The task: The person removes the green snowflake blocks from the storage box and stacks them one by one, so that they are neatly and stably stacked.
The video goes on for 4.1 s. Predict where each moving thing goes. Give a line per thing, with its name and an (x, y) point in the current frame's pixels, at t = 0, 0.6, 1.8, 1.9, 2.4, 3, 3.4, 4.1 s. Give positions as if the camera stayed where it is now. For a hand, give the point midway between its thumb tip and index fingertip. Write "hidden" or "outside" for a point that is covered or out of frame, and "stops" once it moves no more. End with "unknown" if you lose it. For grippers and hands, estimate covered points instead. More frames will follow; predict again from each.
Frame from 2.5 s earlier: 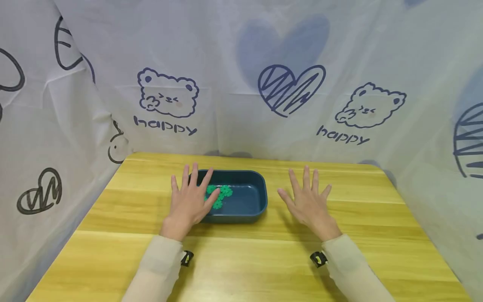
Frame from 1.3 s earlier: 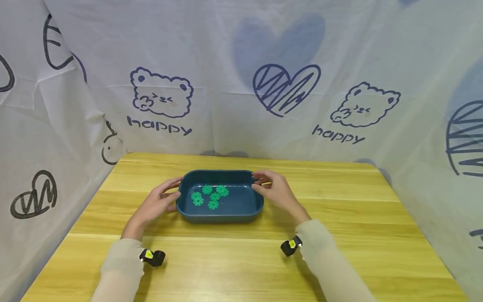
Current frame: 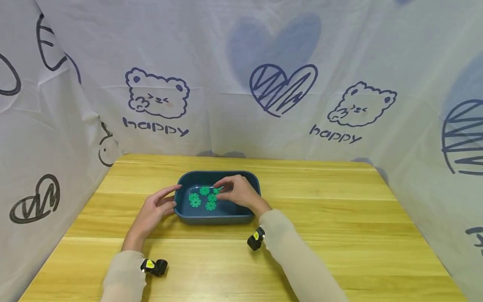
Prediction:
green snowflake block: (212, 198) (212, 198) (214, 202) (214, 203) (216, 205) (220, 195) (237, 191) (272, 193)
right hand: (215, 190) (212, 194) (211, 200) (212, 200) (215, 203) (220, 194) (236, 190) (268, 193)

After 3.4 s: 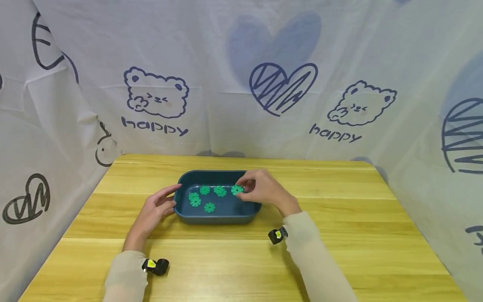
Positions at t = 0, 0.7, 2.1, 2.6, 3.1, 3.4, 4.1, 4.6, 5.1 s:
green snowflake block: (237, 190) (272, 192) (295, 212) stops
right hand: (236, 190) (268, 192) (291, 209) (292, 211) (290, 210) (289, 208) (272, 192) (250, 190) (231, 195)

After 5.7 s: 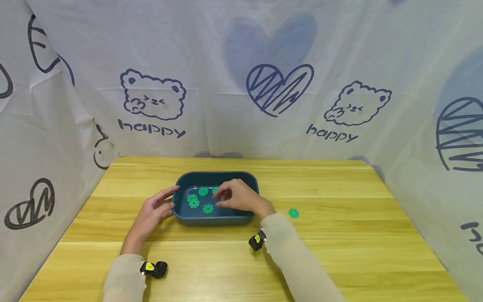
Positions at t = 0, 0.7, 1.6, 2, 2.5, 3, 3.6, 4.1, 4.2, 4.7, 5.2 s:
green snowflake block: (208, 209) (208, 209) (210, 211) (212, 211) (216, 209) (218, 207) (224, 207) (233, 200) (235, 198) (251, 195) (265, 196)
right hand: (215, 200) (206, 206) (208, 208) (209, 208) (213, 208) (215, 205) (223, 201) (231, 195) (233, 193) (247, 190) (263, 191)

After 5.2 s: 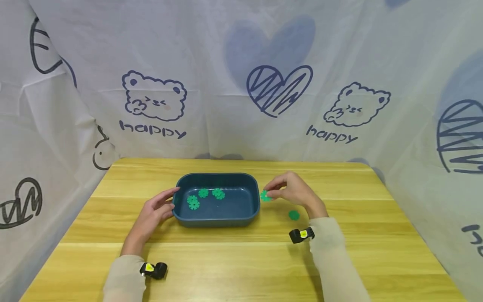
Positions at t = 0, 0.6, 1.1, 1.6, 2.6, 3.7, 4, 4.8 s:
green snowflake block: (266, 196) (279, 200) (290, 205) (294, 210) (295, 213) stops
right hand: (263, 191) (277, 195) (286, 199) (290, 203) stops

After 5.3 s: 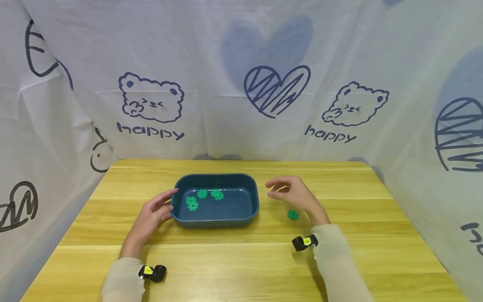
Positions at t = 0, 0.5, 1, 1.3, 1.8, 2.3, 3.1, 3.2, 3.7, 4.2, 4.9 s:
green snowflake block: (216, 194) (216, 194) (216, 194) (216, 194) (216, 194) (218, 198) (217, 198) (217, 197) (226, 193) (241, 190) (265, 191)
right hand: (265, 188) (236, 186) (222, 188) (217, 190) (216, 193) (216, 197) (215, 197) (215, 196) (222, 193) (236, 191) (260, 191)

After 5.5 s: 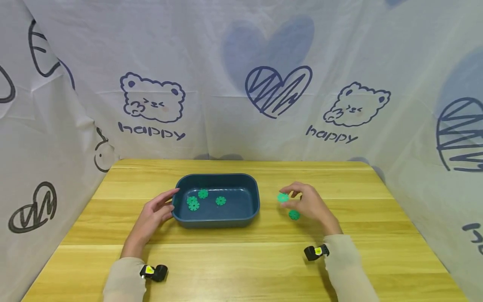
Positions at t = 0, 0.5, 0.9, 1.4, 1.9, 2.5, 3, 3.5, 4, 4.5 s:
green snowflake block: (283, 197) (294, 202) (295, 208) (295, 211) stops
right hand: (277, 196) (288, 200) (289, 205) (289, 209) stops

